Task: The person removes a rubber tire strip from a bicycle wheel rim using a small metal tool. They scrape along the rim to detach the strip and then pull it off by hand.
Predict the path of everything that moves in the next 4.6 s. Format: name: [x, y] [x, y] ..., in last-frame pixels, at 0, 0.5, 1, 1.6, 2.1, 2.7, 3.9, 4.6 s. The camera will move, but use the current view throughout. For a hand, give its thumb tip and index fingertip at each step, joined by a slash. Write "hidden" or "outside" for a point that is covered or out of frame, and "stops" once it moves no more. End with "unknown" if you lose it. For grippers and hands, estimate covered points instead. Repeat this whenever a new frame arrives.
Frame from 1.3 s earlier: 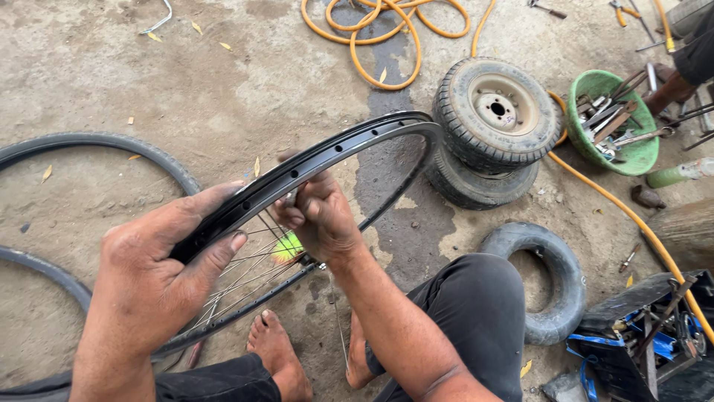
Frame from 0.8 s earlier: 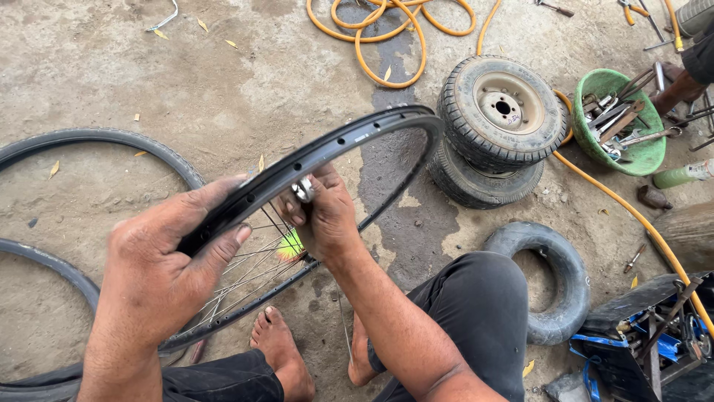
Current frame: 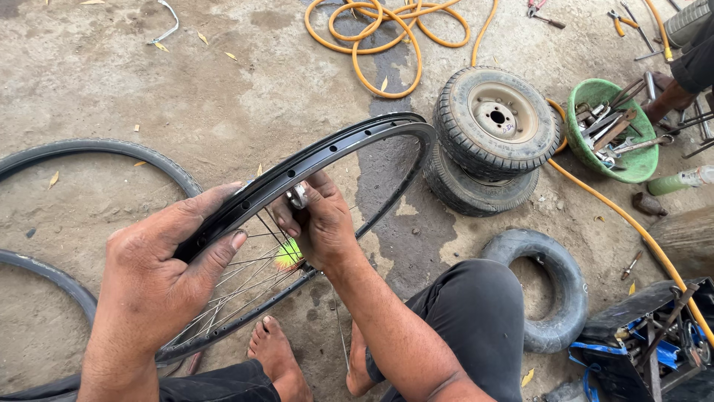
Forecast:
black bicycle wheel rim with spokes: [290, 239] [288, 242] [288, 245] [292, 241] [293, 243] [292, 244] [266, 231] [280, 225]
left hand: [240, 240]/[230, 189] [237, 243]/[228, 193] [236, 242]/[225, 194] [238, 240]/[227, 193] [232, 242]/[220, 196] [230, 243]/[218, 198] [228, 227]/[208, 184] [235, 199]/[237, 200]
right hand: [305, 181]/[286, 176] [307, 199]/[281, 185] [313, 203]/[283, 180] [310, 178]/[284, 178] [299, 197]/[278, 187] [288, 210]/[274, 182] [285, 203]/[290, 176] [488, 136]/[473, 147]

